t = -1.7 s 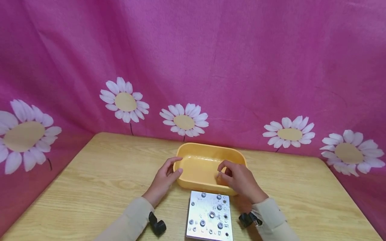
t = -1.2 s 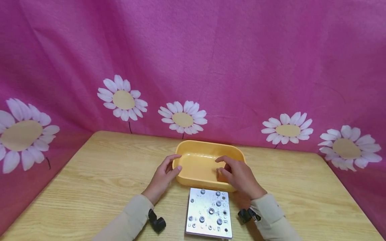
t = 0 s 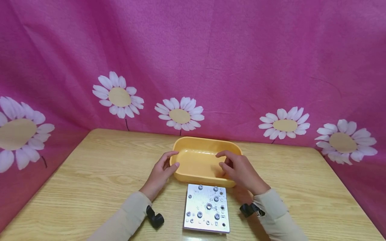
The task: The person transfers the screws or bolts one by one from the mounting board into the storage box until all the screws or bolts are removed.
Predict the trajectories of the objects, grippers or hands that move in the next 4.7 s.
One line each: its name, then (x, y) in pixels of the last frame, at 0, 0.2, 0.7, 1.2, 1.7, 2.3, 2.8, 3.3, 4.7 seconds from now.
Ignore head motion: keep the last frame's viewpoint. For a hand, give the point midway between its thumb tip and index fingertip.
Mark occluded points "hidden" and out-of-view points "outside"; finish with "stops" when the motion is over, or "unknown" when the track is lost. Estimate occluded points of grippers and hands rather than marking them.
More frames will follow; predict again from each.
right hand: (219, 159) (223, 158) (219, 169) (215, 187) (212, 198) (208, 204) stops

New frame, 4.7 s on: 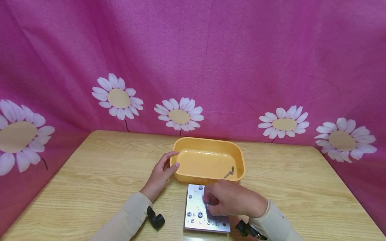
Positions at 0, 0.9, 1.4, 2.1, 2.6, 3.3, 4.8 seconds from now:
thick silver bolt: (208, 204) (207, 189) (208, 175) (212, 162) (212, 163) (213, 165) hidden
right hand: (207, 204) (209, 188) (212, 174) (216, 161) (215, 161) (215, 161) (212, 177)

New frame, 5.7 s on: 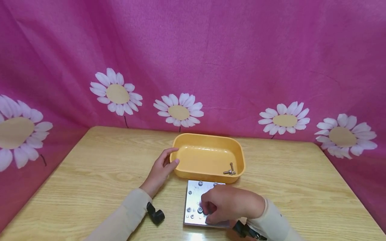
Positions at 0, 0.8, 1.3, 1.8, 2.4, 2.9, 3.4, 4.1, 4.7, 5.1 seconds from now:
thin silver bolt: (208, 217) (207, 215) (207, 216) (208, 216) (207, 216) (206, 216) (207, 211) (210, 208) (210, 167) (214, 155)
right hand: (208, 215) (208, 214) (209, 214) (210, 214) (210, 216) (207, 215) (209, 208) (216, 202) (218, 165) (220, 155)

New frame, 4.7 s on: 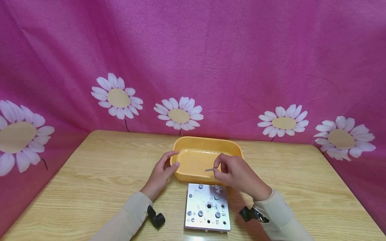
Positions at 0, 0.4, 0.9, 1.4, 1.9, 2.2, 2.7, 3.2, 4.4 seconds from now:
thin silver bolt: (210, 170) (214, 158) (214, 159) (215, 163) stops
right hand: (218, 168) (220, 158) (220, 157) (220, 158) (219, 157) (219, 155) (218, 161) (211, 188) (197, 218)

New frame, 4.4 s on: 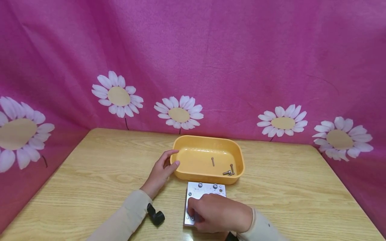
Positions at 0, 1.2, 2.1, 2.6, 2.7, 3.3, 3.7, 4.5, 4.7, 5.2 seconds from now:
thin silver bolt: (192, 217) (192, 217) (191, 214) (191, 212) (191, 209) (201, 181) (204, 169) (212, 160) (212, 161) (212, 163)
right hand: (196, 216) (195, 214) (193, 211) (195, 207) (195, 205) (206, 179) (210, 166) (216, 160) stops

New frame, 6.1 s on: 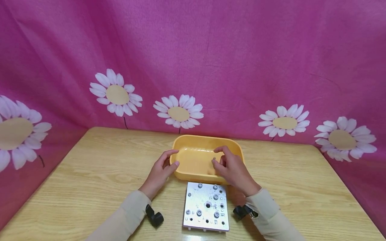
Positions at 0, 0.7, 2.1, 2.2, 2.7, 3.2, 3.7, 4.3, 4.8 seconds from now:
medium silver bolt: (188, 212) (188, 212) (188, 211) (188, 210) (188, 210) (188, 209) (188, 207) (190, 205) (191, 201)
right hand: (214, 156) (196, 193) (191, 208) (191, 208) (191, 207) (191, 205) (191, 203) (193, 202) (195, 197)

